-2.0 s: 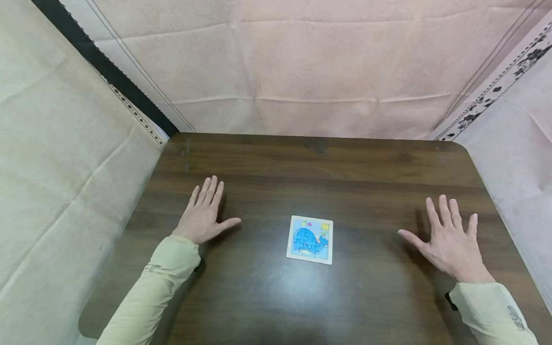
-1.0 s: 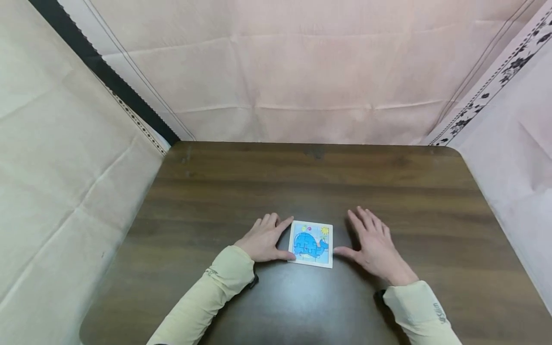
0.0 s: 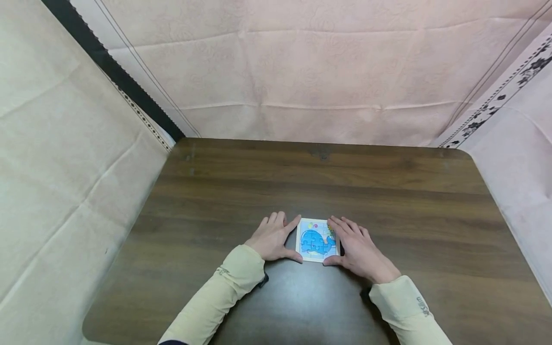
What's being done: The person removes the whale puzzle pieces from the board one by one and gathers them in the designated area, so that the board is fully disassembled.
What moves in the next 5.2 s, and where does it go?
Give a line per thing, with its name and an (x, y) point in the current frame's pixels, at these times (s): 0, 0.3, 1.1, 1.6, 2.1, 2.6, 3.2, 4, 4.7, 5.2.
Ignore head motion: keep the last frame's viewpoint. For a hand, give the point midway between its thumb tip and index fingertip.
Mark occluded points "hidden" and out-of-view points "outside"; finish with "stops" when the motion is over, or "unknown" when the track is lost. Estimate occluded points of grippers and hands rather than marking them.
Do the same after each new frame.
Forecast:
right hand: (323, 242) (325, 241) (325, 241) (313, 229) (307, 227) stops

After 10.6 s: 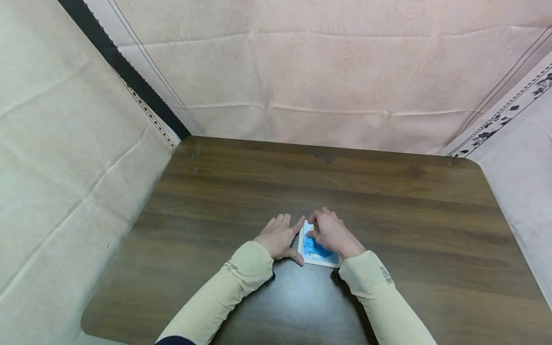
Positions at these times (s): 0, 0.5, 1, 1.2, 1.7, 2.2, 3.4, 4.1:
light blue corner puzzle piece: (309, 228) (309, 228) (309, 229) (309, 229) (310, 231) (334, 222) (384, 236) (383, 236)
left hand: (303, 240) (303, 240) (304, 233) (304, 229) stops
right hand: (306, 230) (306, 230) (305, 229) (305, 229) (306, 230) (331, 221) (382, 234) (382, 234)

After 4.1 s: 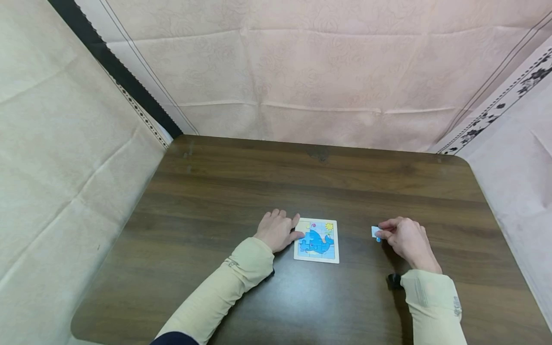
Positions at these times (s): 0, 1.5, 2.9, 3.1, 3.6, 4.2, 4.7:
right hand: (376, 231) (312, 230) stops

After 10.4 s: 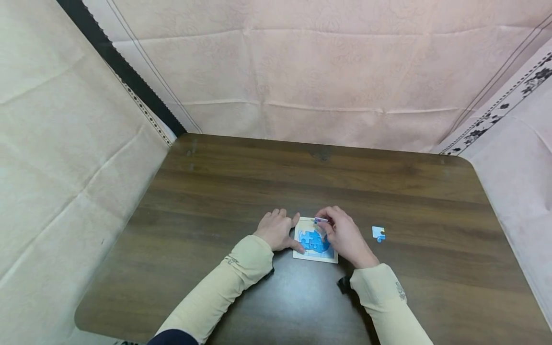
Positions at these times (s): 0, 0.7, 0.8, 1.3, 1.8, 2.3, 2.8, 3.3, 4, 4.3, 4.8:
puzzle piece with purple spot and yellow tab: (320, 220) (386, 215) (395, 217) (407, 231) (403, 233) (401, 234) (400, 234) (400, 234) (399, 235) (399, 235) (406, 236)
right hand: (316, 222) (385, 216) (395, 216) (409, 226) (406, 230) (404, 233) (404, 234) (404, 234) (403, 234) (402, 225) (353, 224)

